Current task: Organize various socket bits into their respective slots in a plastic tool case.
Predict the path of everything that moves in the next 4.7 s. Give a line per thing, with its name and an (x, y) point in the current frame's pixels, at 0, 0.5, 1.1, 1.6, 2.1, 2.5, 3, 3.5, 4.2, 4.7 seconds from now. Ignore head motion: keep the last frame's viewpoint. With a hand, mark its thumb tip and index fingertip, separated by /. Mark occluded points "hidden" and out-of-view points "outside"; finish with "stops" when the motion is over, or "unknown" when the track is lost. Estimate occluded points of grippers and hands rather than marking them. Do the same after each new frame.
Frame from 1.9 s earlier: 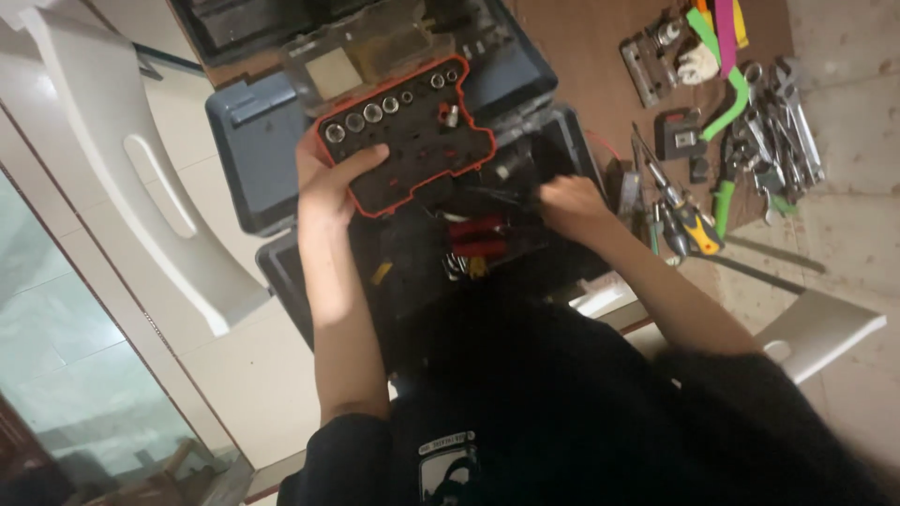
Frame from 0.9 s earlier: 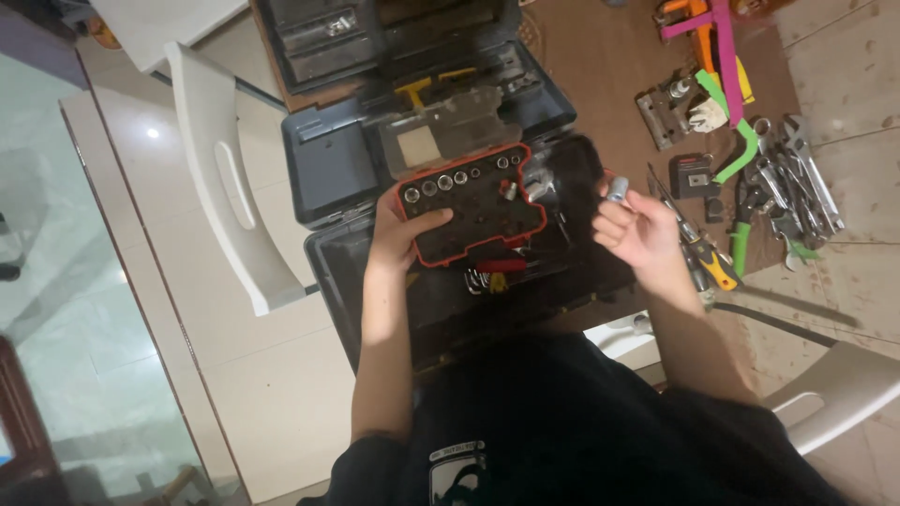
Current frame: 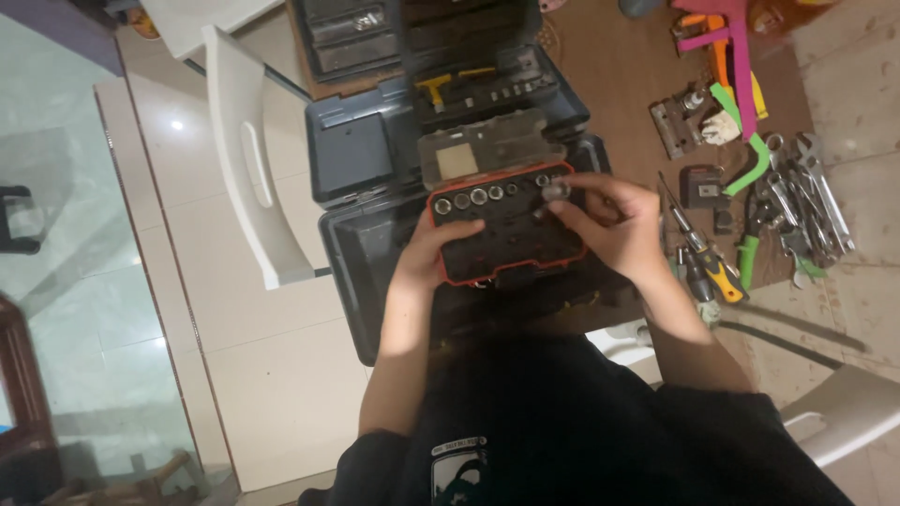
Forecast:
orange socket case with clear lid: (505, 221) (510, 230) (492, 227) (415, 167) (424, 151) (409, 158) (336, 161) (349, 157) (389, 156) (490, 224)
chrome socket bit: (555, 191) (540, 194) (596, 140) (539, 114) (535, 124) (534, 119) (483, 120) (461, 134) (508, 93) (577, 201)
left hand: (485, 225)/(473, 193) (502, 234)/(489, 191) (474, 231)/(457, 195) (405, 176)/(387, 153) (420, 158)/(405, 132) (396, 164)/(384, 146) (318, 174)/(301, 151) (333, 167)/(315, 146) (376, 169)/(354, 140) (470, 231)/(454, 195)
right hand: (554, 210)/(559, 181) (541, 203)/(542, 182) (589, 147)/(592, 139) (547, 106)/(533, 109) (531, 123)/(527, 121) (528, 125)/(525, 115) (476, 113)/(477, 111) (456, 139)/(459, 132) (521, 95)/(515, 84) (571, 225)/(581, 185)

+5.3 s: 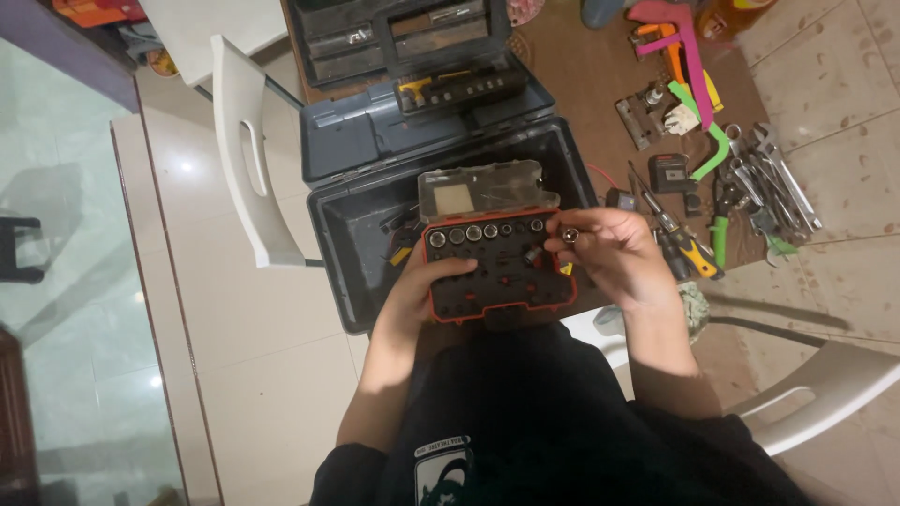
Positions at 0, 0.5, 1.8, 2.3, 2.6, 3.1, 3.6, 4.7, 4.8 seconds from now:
orange socket case with clear lid: (498, 263) (499, 261) (514, 255) (512, 253) (512, 252) (510, 251) (510, 248) (468, 240) (472, 239)
chrome socket bit: (570, 235) (559, 227) (548, 217) (535, 217) hidden hidden hidden (536, 168) (514, 187)
left hand: (482, 265)/(466, 227) (480, 265)/(467, 227) (501, 262)/(483, 219) (499, 256)/(487, 217) (503, 256)/(490, 215) (501, 256)/(485, 214) (503, 257)/(490, 217) (436, 224)/(411, 192) (445, 219)/(419, 188)
right hand: (578, 243)/(567, 217) (541, 242)/(565, 206) (561, 222)/(547, 215) (537, 225)/(523, 213) (522, 224)/(519, 209) (535, 216)/(529, 222) (535, 211)/(526, 218) (541, 174)/(548, 151) (515, 193)/(521, 182)

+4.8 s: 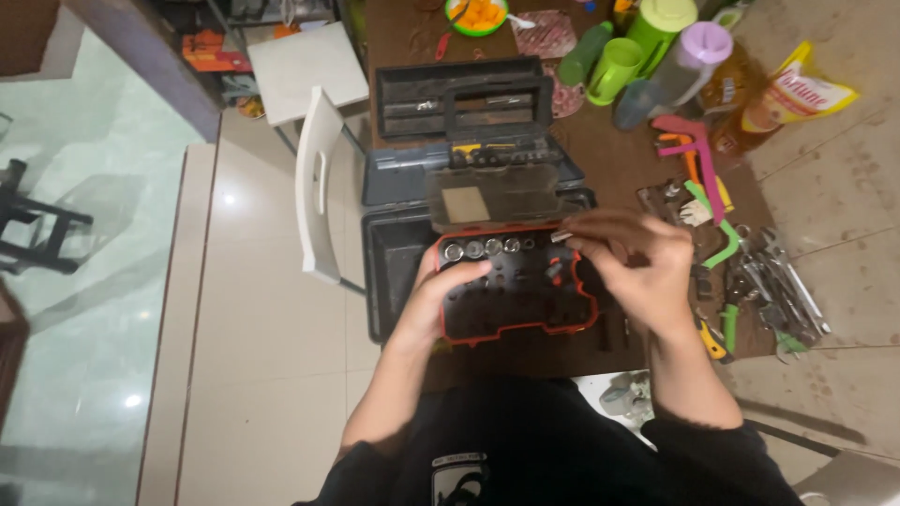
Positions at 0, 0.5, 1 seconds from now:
orange socket case with clear lid: (513, 280) (517, 275) (513, 255)
right hand: (561, 242)/(568, 233) (560, 235)/(544, 240) (549, 231)/(541, 217)

